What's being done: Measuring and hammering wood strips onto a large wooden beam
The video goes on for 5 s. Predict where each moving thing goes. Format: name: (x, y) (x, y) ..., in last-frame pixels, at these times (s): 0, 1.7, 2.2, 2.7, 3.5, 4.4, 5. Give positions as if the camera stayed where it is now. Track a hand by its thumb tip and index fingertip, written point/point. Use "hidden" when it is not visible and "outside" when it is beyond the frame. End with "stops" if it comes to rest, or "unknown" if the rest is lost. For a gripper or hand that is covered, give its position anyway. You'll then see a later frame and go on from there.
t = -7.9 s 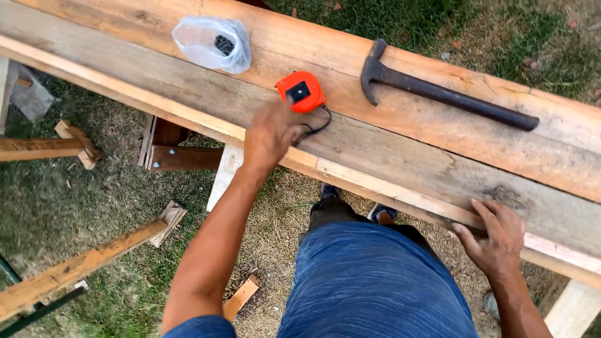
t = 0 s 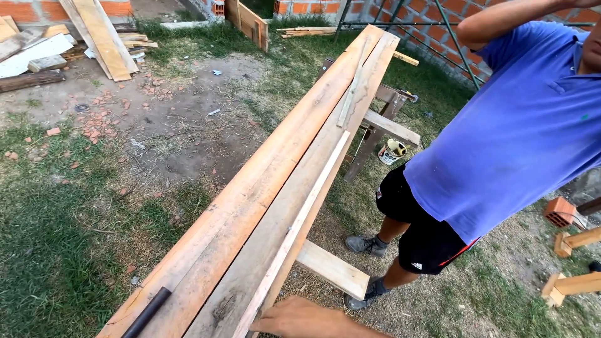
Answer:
right hand: outside/(250, 328) (309, 28)/outside (279, 60)/outside (234, 243)/(209, 225) outside outside outside

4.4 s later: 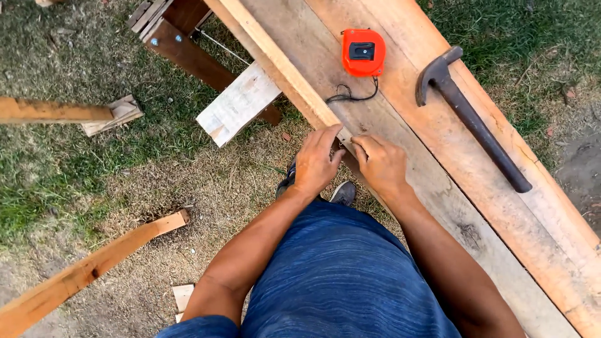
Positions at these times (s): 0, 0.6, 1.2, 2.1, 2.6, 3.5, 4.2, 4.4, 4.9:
dark claw hammer: (470, 115) (470, 115) (476, 113) (413, 168) (424, 166) (417, 157) (398, 157) (428, 160) (429, 160)
left hand: (343, 150)/(341, 125) (347, 143)/(349, 119) (347, 145)/(351, 123) (350, 146)/(348, 118) (349, 145)/(342, 113) (353, 155)/(343, 123) stops
right hand: (354, 146)/(352, 140) (355, 142)/(351, 137) (456, 121)/(467, 112) (396, 189)/(403, 169) (399, 195)/(409, 175) (410, 188)/(417, 166) (397, 185)/(402, 164) (416, 197)/(424, 177) (410, 193)/(425, 176)

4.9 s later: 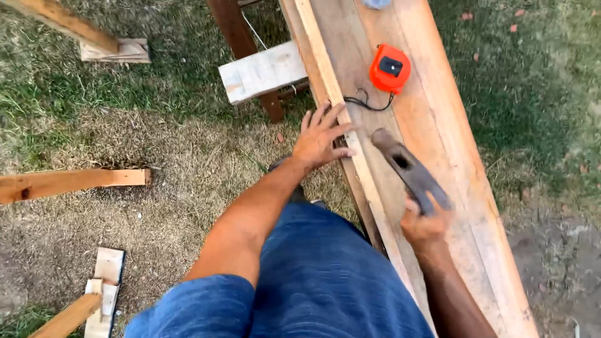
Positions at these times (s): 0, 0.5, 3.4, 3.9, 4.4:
dark claw hammer: (415, 183) (389, 174) (469, 167) (469, 167) (463, 179)
right hand: (397, 196)/(415, 185) (378, 185)/(390, 164) (322, 285)/(335, 280) (350, 278)/(358, 276) (445, 195)/(464, 196)

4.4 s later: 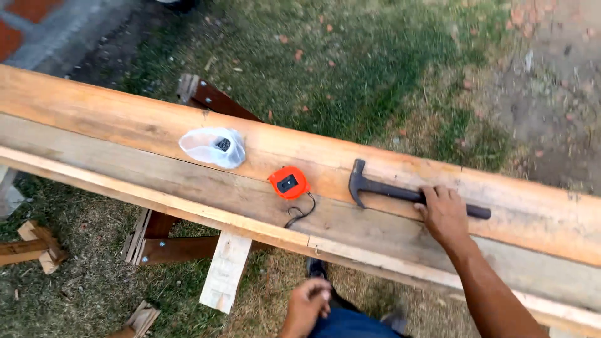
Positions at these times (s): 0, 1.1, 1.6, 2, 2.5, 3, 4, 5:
dark claw hammer: (408, 194) outside outside outside outside outside outside outside
left hand: (324, 293)/(329, 288) outside outside outside outside outside outside outside
right hand: (416, 207)/(426, 192) outside outside outside outside outside outside outside

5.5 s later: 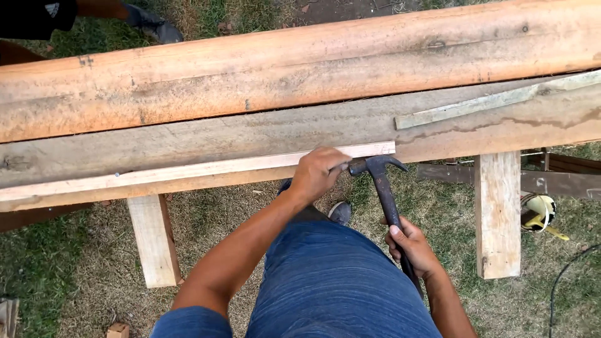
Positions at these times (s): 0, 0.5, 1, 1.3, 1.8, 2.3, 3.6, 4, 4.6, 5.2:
dark claw hammer: (391, 214) (390, 215) (397, 212) (432, 223) (398, 198) (387, 198) (394, 210) (409, 196) (397, 196) (397, 194)
small metal nail: (337, 167) (347, 158) (349, 154) (350, 154) (350, 154) (349, 154) hidden (354, 152) (354, 152) hidden
left hand: (347, 168)/(352, 165) (353, 156)/(353, 153) (351, 152)/(355, 147) (353, 151)/(355, 146) (352, 154)/(354, 151) (353, 154)/(352, 153) (331, 161)/(327, 154) (330, 162)/(327, 154) (331, 162)/(331, 151) (353, 155)/(351, 152)
right hand: (392, 226)/(383, 223) (391, 226)/(383, 222) (394, 234)/(396, 227) (402, 236)/(412, 230) (384, 228)/(394, 216) (381, 229)/(390, 215) (380, 223)/(394, 221) (392, 224)/(398, 218) (390, 225)/(401, 217) (390, 221)/(397, 216)

